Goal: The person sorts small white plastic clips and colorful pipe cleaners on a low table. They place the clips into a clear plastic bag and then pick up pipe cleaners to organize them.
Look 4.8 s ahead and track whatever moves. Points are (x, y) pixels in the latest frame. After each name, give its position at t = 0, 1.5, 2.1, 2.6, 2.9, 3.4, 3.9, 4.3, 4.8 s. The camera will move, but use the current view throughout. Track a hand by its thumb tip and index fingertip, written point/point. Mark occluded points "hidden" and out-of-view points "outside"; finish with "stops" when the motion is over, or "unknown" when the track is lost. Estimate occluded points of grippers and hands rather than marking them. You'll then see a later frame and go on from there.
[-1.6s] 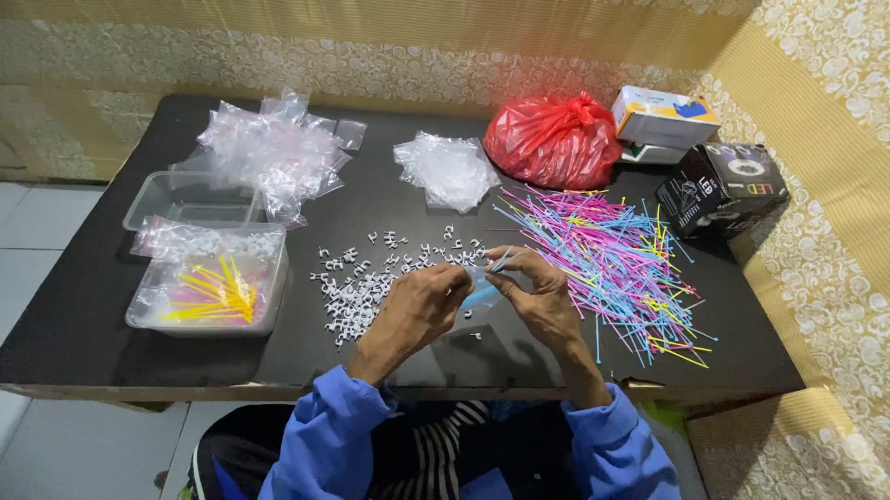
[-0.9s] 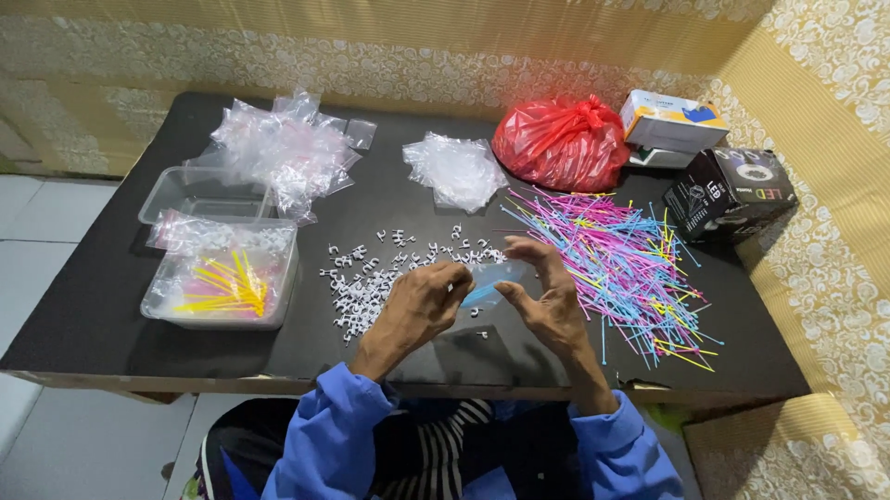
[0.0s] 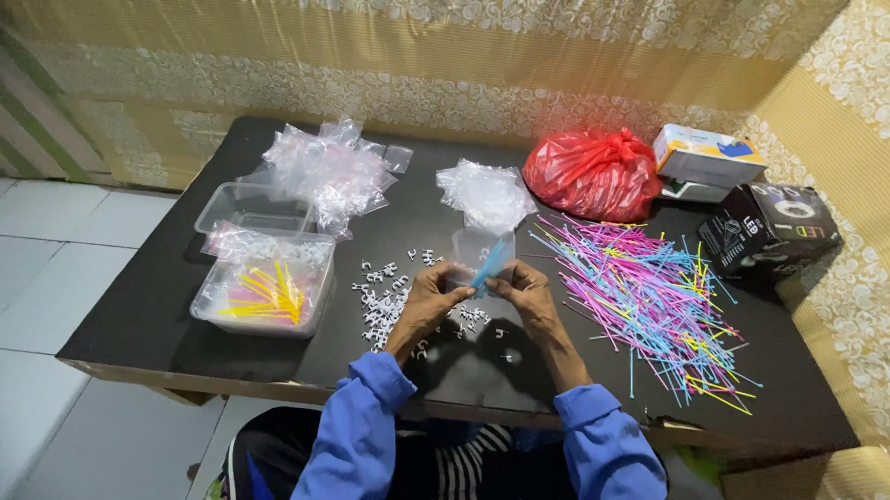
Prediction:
clear plastic bag of blue sticks: (484, 264) (468, 286) (463, 295) (459, 284) (459, 283) (456, 279) (457, 278) (464, 275) (368, 284)
left hand: (480, 292)/(475, 272) (475, 293)/(471, 281) (455, 267)/(464, 283) (461, 273)/(464, 280) (469, 281)/(466, 278) (464, 279)/(458, 277) (459, 273)/(456, 277) (453, 278)/(446, 265) (327, 297)/(296, 283)
right hand: (482, 283)/(489, 278) (483, 277)/(480, 281) (486, 276)/(474, 283) (468, 286)/(468, 290) (472, 285)/(469, 288) (464, 301)/(462, 287) (469, 290)/(466, 281) (474, 288)/(475, 275) (367, 282)/(375, 260)

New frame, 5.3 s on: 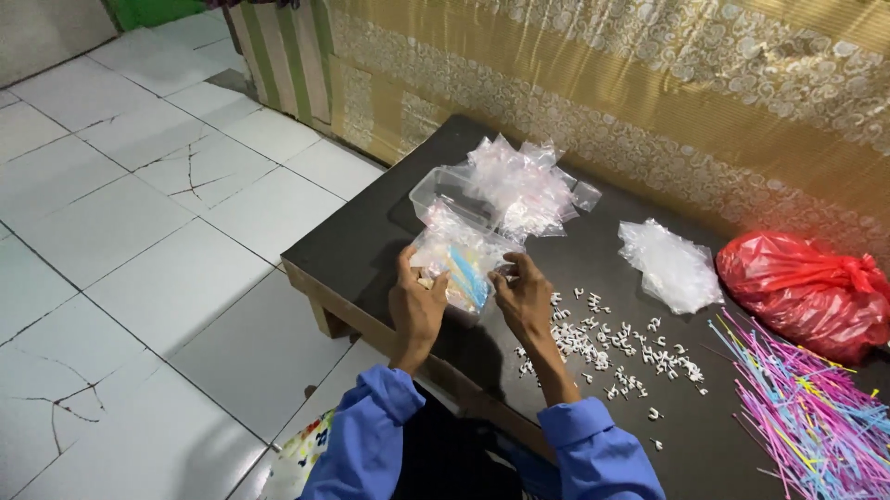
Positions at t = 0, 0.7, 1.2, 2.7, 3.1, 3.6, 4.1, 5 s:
clear plastic bag of blue sticks: (464, 271) (461, 262) (466, 262) (485, 271) stops
small clear zip bag: hidden hidden hidden hidden hidden (562, 245) (599, 269) (654, 310)
left hand: (445, 276)/(416, 250) (450, 270)/(438, 267) (450, 269)/(441, 267) (562, 267)/(552, 238) (558, 265)/(548, 246) (554, 283)/(549, 255) (594, 279)/(582, 236) (636, 312)/(630, 312)
right hand: (488, 273)/(502, 256) (447, 314)/(467, 290) (444, 318)/(471, 291) (558, 269)/(554, 234) (551, 264)/(543, 237) (562, 268)/(561, 273) (624, 277)/(623, 270) (675, 312)/(687, 306)

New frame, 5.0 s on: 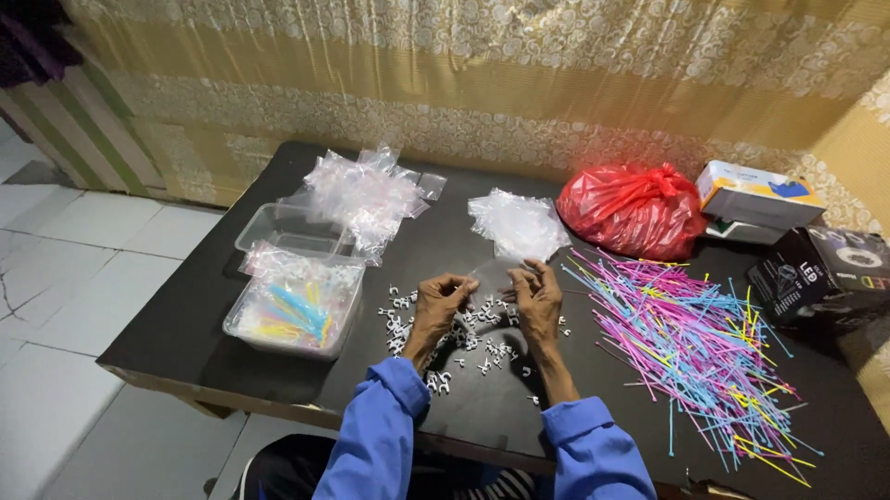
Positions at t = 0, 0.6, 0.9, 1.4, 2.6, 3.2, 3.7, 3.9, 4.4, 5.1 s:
small clear zip bag: (495, 275) (493, 273) (488, 272) (472, 280) (470, 277) (491, 276) (484, 274) (487, 283) (485, 266) (485, 287)
left hand: (478, 283)/(474, 285) (473, 282)/(469, 275) (472, 281)/(467, 279) (484, 283)/(482, 283) (463, 283)/(463, 282) (476, 302)/(489, 285) (480, 303)/(484, 295) (484, 299)/(483, 294) (480, 288)/(478, 288) (479, 293)/(477, 296)
right hand: (514, 271)/(524, 261) (503, 280)/(540, 255) (474, 300)/(478, 284) (486, 296)/(482, 285) (474, 299)/(474, 295) (486, 295)/(483, 290) (485, 295)/(486, 287) (493, 294)/(495, 293) (487, 289)/(481, 279) (480, 300)/(485, 270)

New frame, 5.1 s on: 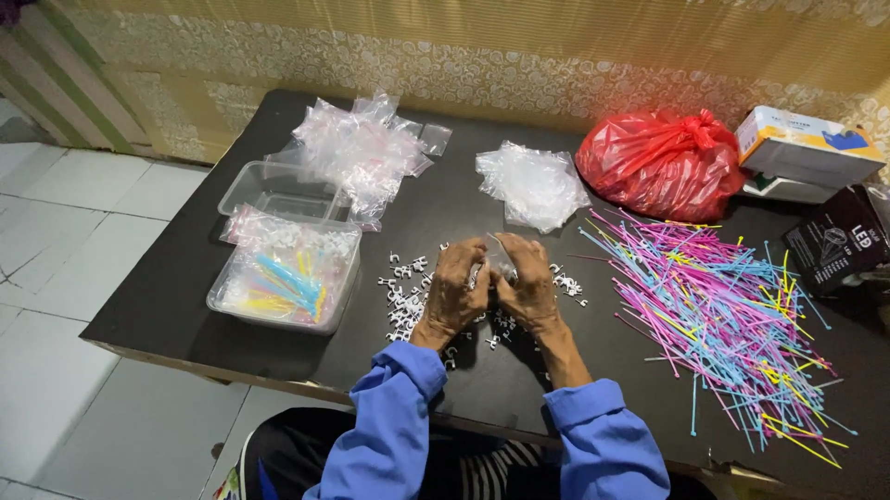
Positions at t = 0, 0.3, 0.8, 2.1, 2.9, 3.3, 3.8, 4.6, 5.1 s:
small clear zip bag: (494, 256) (491, 251) (493, 255) (464, 303) (418, 301) (418, 300) (443, 296) (456, 297) (455, 296)
left hand: (487, 263)/(485, 267) (484, 259)/(483, 262) (489, 256)/(482, 254) (446, 301)/(453, 303) (410, 300)/(414, 292) (410, 304)/(412, 297) (437, 300)/(441, 292) (452, 295)/(458, 279) (454, 293)/(457, 277)
right hand: (488, 269)/(493, 237) (489, 266)/(492, 256) (490, 270)/(504, 236) (477, 298)/(477, 297) (553, 285)/(562, 274) (496, 318)/(489, 289) (497, 304)/(494, 290) (464, 278)/(455, 267) (461, 272)/(450, 264)

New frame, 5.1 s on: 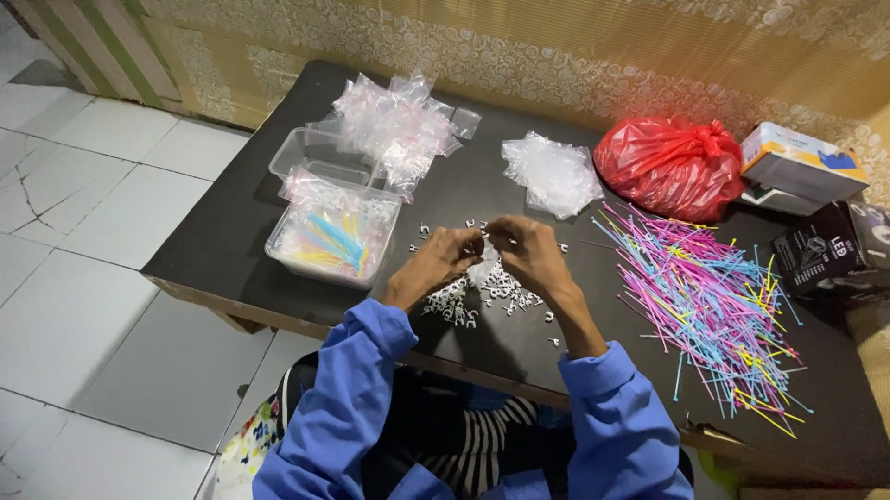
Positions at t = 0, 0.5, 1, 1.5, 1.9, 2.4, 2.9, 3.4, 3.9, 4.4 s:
small clear zip bag: (484, 264) (460, 250) (477, 250) (478, 255) (485, 261) (490, 260) (495, 259) (480, 251) (479, 249) (493, 256)
left hand: (483, 261)/(487, 248) (456, 245)/(456, 240) (469, 250)/(468, 245) (470, 253)/(472, 248) (484, 253)/(485, 247) (490, 253)/(491, 247) (492, 253)/(492, 250) (482, 236)/(479, 233) (479, 242)/(477, 238) (491, 249)/(489, 245)
right hand: (492, 243)/(483, 235) (481, 275)/(482, 249) (500, 285)/(495, 269) (507, 268)/(506, 257) (511, 231)/(515, 218) (503, 238)/(496, 231) (511, 251)/(505, 238) (509, 297)/(504, 279) (522, 276)/(518, 269) (500, 233)/(496, 221)

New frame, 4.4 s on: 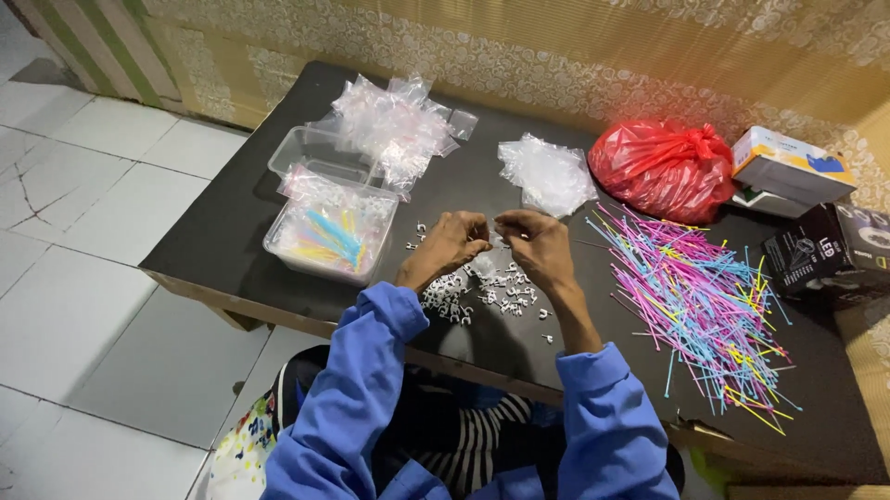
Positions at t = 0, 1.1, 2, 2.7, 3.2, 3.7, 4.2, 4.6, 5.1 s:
small clear zip bag: (491, 254) (480, 246) (477, 247) (483, 259) (486, 259) (489, 259) (490, 258) (491, 252) (490, 236)
left hand: (488, 247)/(486, 242) (481, 238)/(477, 235) (475, 242)/(473, 238) (484, 250)/(484, 246) (485, 253)/(484, 247) (487, 251)/(487, 247) (488, 250)/(487, 246) (487, 246)/(485, 243) (487, 238)/(477, 198)
right hand: (498, 231)/(494, 218) (516, 285)/(511, 276) (507, 290)/(499, 276) (504, 239)/(505, 227) (501, 240)/(496, 228) (496, 239)/(490, 226) (496, 236)/(496, 218) (507, 223)/(510, 212) (493, 242)/(491, 237)

